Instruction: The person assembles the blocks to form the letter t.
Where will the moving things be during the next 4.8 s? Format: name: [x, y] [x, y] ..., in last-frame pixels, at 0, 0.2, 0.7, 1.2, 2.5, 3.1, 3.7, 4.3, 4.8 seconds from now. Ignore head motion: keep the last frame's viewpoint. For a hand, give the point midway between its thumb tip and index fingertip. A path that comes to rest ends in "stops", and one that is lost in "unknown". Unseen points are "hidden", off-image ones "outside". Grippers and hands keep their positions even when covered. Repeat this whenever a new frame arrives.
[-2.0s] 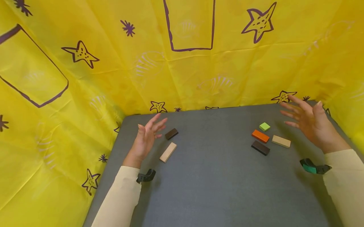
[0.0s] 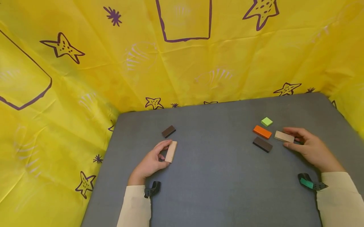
light wooden block: [171, 151] [171, 152] [172, 153] [172, 153] [178, 152] [191, 150] [205, 148] [213, 148] [216, 148]
light wooden block: [284, 137] [285, 137] [285, 137] [285, 136] [282, 134] [273, 134] [257, 136] [235, 135] [226, 134]
left hand: [169, 153] [170, 152] [171, 154] [171, 154] [177, 152] [191, 150] [204, 149] [212, 148] [216, 148]
right hand: [283, 136] [283, 137] [283, 137] [285, 136] [283, 135] [273, 135] [256, 137] [234, 137] [224, 134]

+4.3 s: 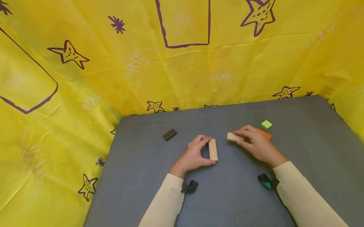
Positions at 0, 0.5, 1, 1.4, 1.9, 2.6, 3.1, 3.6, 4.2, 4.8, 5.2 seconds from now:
light wooden block: [235, 137] [226, 136] [224, 134] stops
left hand: [213, 150] [217, 150] [215, 150] [215, 150] [215, 150] [205, 139] [180, 129] [165, 130] [166, 134] stops
right hand: [234, 139] [225, 137] [223, 135] stops

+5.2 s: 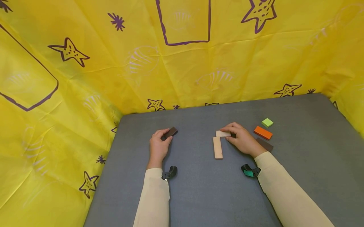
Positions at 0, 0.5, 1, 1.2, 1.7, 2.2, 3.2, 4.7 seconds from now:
dark brown block: [169, 133] [174, 132] [182, 134] [186, 134] [196, 136] [203, 135] [208, 135] [209, 134]
left hand: [168, 133] [173, 131] [182, 133] [186, 134] [196, 136] [203, 135] [206, 134] [211, 136]

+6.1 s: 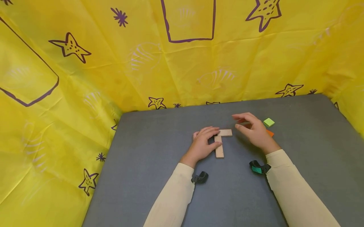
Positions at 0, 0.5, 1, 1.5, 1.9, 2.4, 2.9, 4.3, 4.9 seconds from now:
orange block: [271, 134] [271, 134] [271, 134] [271, 134] [271, 134] [261, 133] [260, 132] [255, 130] [251, 126]
right hand: [233, 121] [244, 111] [261, 107] [274, 115] [275, 121] [269, 128] [263, 132] [254, 132] [250, 126]

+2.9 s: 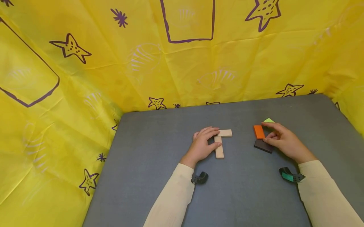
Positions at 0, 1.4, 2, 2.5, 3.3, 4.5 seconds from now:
orange block: [259, 132] [255, 130] [251, 126] [243, 123] [232, 122] [219, 122]
left hand: [220, 138] [220, 145] stops
right hand: [263, 132] [254, 132] [250, 127] [242, 125] [231, 122] [221, 120]

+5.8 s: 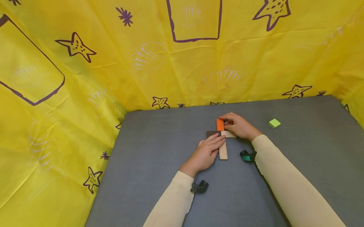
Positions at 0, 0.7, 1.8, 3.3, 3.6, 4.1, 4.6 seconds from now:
right hand: [221, 122] [221, 122] [235, 105] [284, 108] [279, 114] [273, 123] [276, 124]

